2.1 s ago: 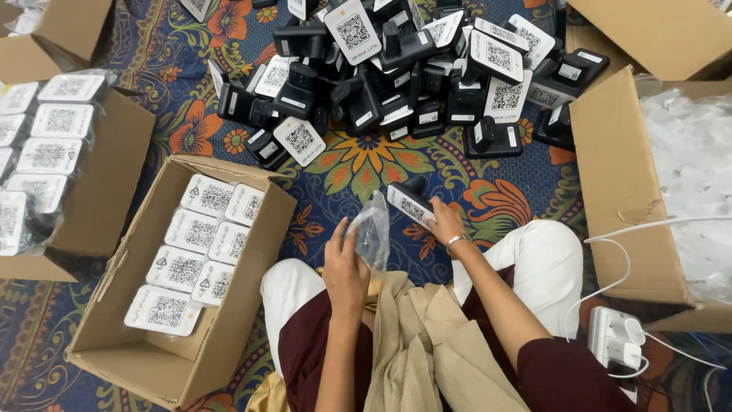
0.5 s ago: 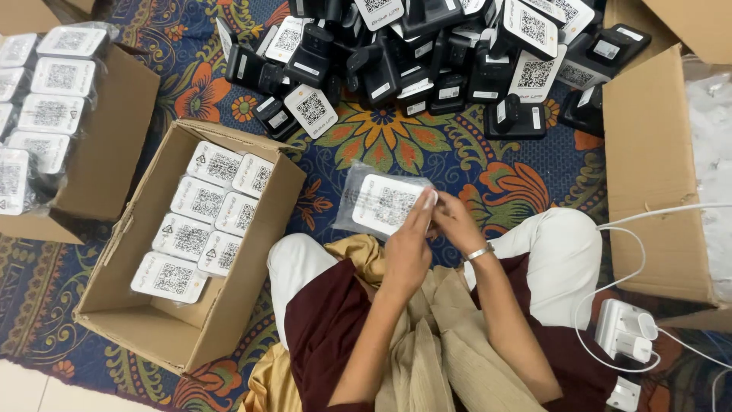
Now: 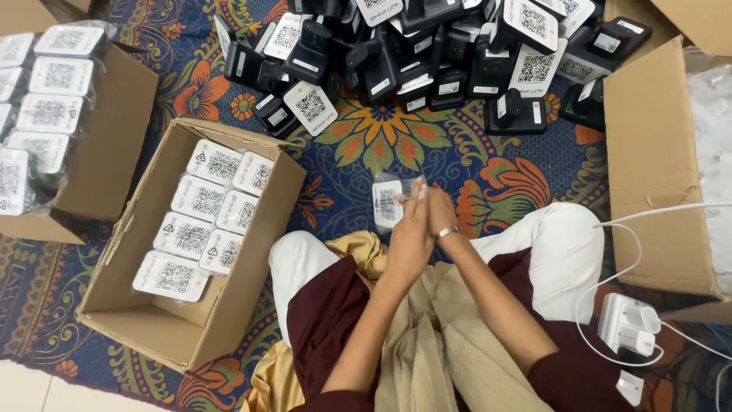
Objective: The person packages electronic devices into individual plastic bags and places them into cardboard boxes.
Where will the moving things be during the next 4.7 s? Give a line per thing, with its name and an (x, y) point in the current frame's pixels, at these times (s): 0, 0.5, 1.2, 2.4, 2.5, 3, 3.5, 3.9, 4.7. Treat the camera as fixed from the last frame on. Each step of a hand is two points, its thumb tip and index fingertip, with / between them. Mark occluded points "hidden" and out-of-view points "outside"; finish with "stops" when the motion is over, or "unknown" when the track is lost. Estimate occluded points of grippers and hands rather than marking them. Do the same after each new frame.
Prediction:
black QR code device with white face: (390, 203) (396, 209) (396, 205) (408, 219) (411, 219) (433, 200) (291, 223) (188, 272) (218, 285)
clear plastic bag: (390, 200) (401, 200) (404, 188) (410, 212) (412, 212) (434, 197) (283, 223) (178, 273) (212, 285)
left hand: (422, 235)/(426, 186) (370, 199)/(388, 159) (355, 125)/(352, 124) (409, 194)/(405, 177) (417, 212)/(414, 192) (410, 187)/(404, 190) (305, 252)/(295, 221) (194, 281)/(183, 270) (208, 284)/(164, 297)
right hand: (401, 195)/(421, 201) (433, 180)/(409, 173) (470, 144)/(471, 138) (405, 192)/(404, 197) (411, 198)/(409, 198) (443, 215)/(443, 218) (316, 227)/(302, 181) (240, 271)/(255, 260) (240, 270)/(253, 263)

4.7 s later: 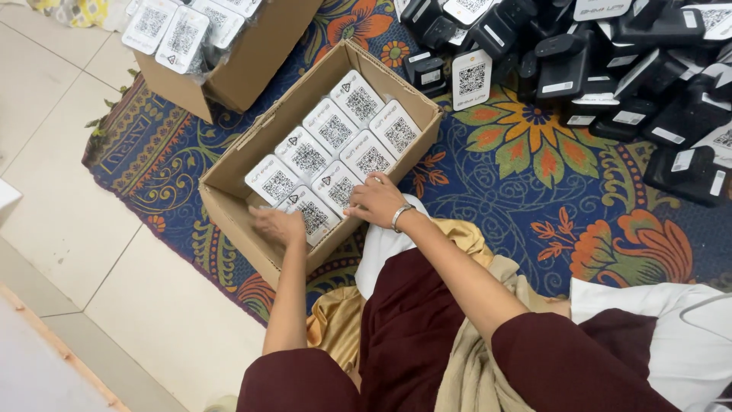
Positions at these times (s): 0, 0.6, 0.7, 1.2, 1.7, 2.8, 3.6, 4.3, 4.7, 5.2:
clear plastic bag: hidden hidden hidden hidden hidden hidden (610, 195) (600, 191) (598, 175) (576, 196)
bunch of clear plastic bags: hidden hidden hidden hidden hidden outside (634, 191) (625, 175) (664, 189) (664, 189)
left hand: (295, 210)/(254, 205) (335, 180)/(325, 155) (369, 161)/(367, 136) (652, 197)/(690, 168) outside (637, 187)/(627, 176) (569, 195)/(575, 183) (571, 218)/(609, 196) (566, 170)/(550, 145) (555, 199)/(579, 180)
right hand: (346, 212)/(357, 209) (368, 221)/(354, 195) (384, 214)/(375, 185) (700, 164)/outside outside (688, 218)/(723, 187) (601, 215)/(630, 196) (579, 216)/(582, 195) (615, 231)/(589, 189) (569, 221)/(566, 196)

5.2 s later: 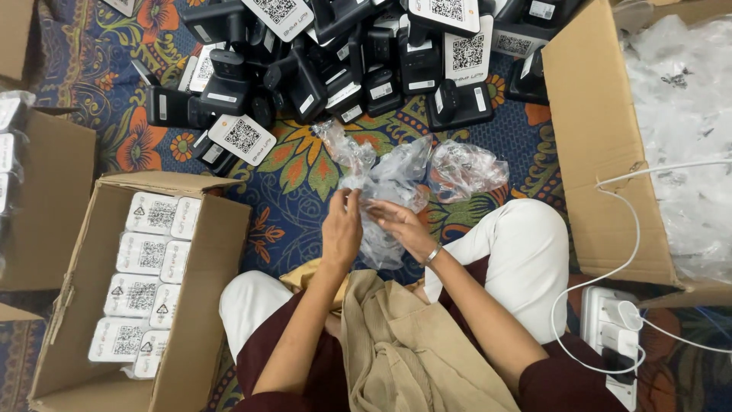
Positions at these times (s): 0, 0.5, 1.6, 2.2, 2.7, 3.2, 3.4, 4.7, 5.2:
black QR code device with white face: (459, 104) (459, 104) (459, 104) (459, 104) (446, 110) (435, 133) (425, 143) (437, 153) (458, 160)
clear plastic bag: (368, 200) (385, 219) (333, 197) (360, 193) (377, 163) (374, 170) (372, 170) (360, 165) (323, 166)
left hand: (352, 213)/(356, 189) (434, 271)/(440, 232) (291, 161)/(273, 157) (386, 193)/(381, 178) (408, 178)/(423, 164) (405, 183)/(410, 159) (398, 189)/(404, 168) (328, 181)/(323, 146) (346, 173)/(357, 136)
right hand: (378, 222)/(367, 202) (374, 221)/(383, 171) (390, 200)/(394, 164) (399, 189)/(394, 160) (441, 137)/(454, 86) (423, 169)/(441, 128) (412, 178)/(433, 151) (437, 171)/(454, 154) (472, 154)/(458, 146)

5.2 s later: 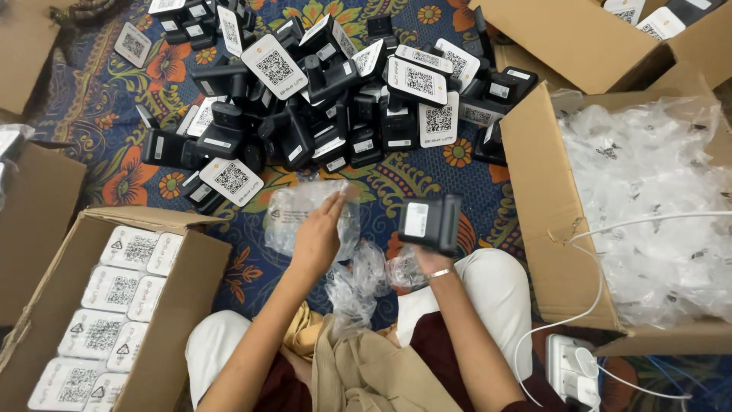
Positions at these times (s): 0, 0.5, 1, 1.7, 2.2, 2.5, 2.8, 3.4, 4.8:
black QR code device with white face: (430, 223) (392, 226) (365, 241) (307, 257) (309, 261) (325, 272) (323, 274) (323, 269) (329, 256)
clear plastic bag: (307, 219) (331, 225) (315, 234) (290, 252) (319, 252) (329, 252) (330, 250) (328, 244) (335, 247)
left hand: (327, 226)/(340, 195) (353, 230)/(365, 194) (336, 247)/(346, 209) (350, 277)/(348, 242) (320, 279)/(323, 235) (292, 258)/(306, 239) (315, 231)/(322, 223) (281, 209)/(278, 187) (331, 238)/(315, 237)
right hand: (443, 219)/(431, 211) (427, 215)/(411, 216) (396, 226)/(384, 229) (357, 256)/(350, 252) (339, 246)/(331, 236) (337, 247)/(338, 239) (336, 236)/(343, 234) (379, 219)/(389, 194) (369, 251)/(373, 240)

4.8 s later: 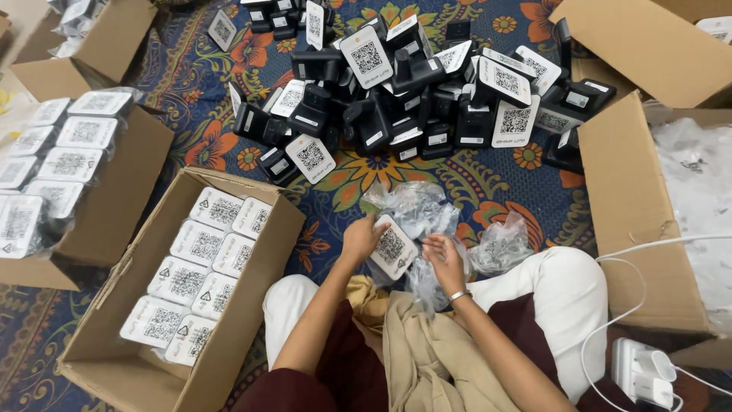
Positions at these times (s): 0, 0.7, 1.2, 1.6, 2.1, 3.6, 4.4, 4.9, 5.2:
black QR code device with white face: (390, 246) (294, 235) (212, 204) (248, 201) (224, 210) stops
clear plastic bag: (396, 238) (295, 232) (206, 205) (243, 201) (220, 210) stops
bunch of clear plastic bags: (440, 246) (440, 246) (440, 246) (440, 246) (440, 246) (419, 233) stops
clear plastic bag: hidden hidden hidden hidden hidden (402, 213) (391, 264) (403, 248) (401, 249)
left hand: (390, 230)/(374, 227) (316, 269)/(300, 235) (241, 219)/(227, 216) (265, 220)/(245, 219) (282, 221)/(245, 225) (370, 213)/(374, 210) (374, 238)/(363, 217) (371, 243)/(389, 261) (348, 237)/(357, 206)
right hand: (425, 248)/(429, 238) (325, 234)/(320, 197) (323, 258)/(288, 227) (324, 263)/(288, 228) (330, 271)/(299, 237) (413, 236)/(408, 216) (419, 260)/(422, 236) (434, 245)/(434, 235) (450, 243)/(448, 235)

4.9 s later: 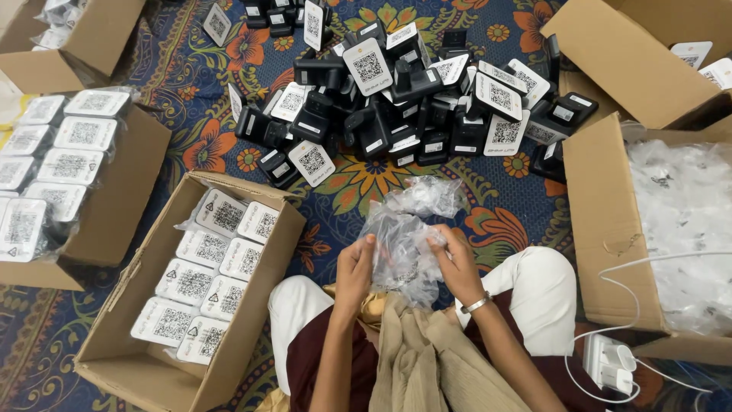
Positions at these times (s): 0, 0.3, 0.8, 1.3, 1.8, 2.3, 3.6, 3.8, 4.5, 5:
clear plastic bag: (400, 246) (400, 248) (390, 236) (372, 237) (392, 249) (402, 226) (358, 212) (348, 199) (351, 212) (372, 221)
black QR code device with white face: (368, 130) (368, 130) (368, 130) (368, 130) (368, 130) (368, 130) (368, 130) (368, 130) (369, 145) (435, 182)
left hand: (370, 242)/(386, 258) (354, 239)/(359, 208) (337, 234)/(325, 206) (322, 237)/(312, 212) (348, 244)/(341, 224) (369, 240)/(346, 233) (331, 212)/(339, 201) (329, 205)/(335, 185) (333, 215)/(340, 196) (355, 213)/(356, 196)
right hand: (430, 242)/(429, 233) (443, 240)/(441, 232) (472, 227)/(472, 224) (443, 251)/(444, 239) (442, 235)/(442, 233) (429, 258)/(451, 230) (404, 175)/(398, 177) (399, 157)/(380, 164) (391, 175)/(383, 173) (468, 209)/(457, 195)

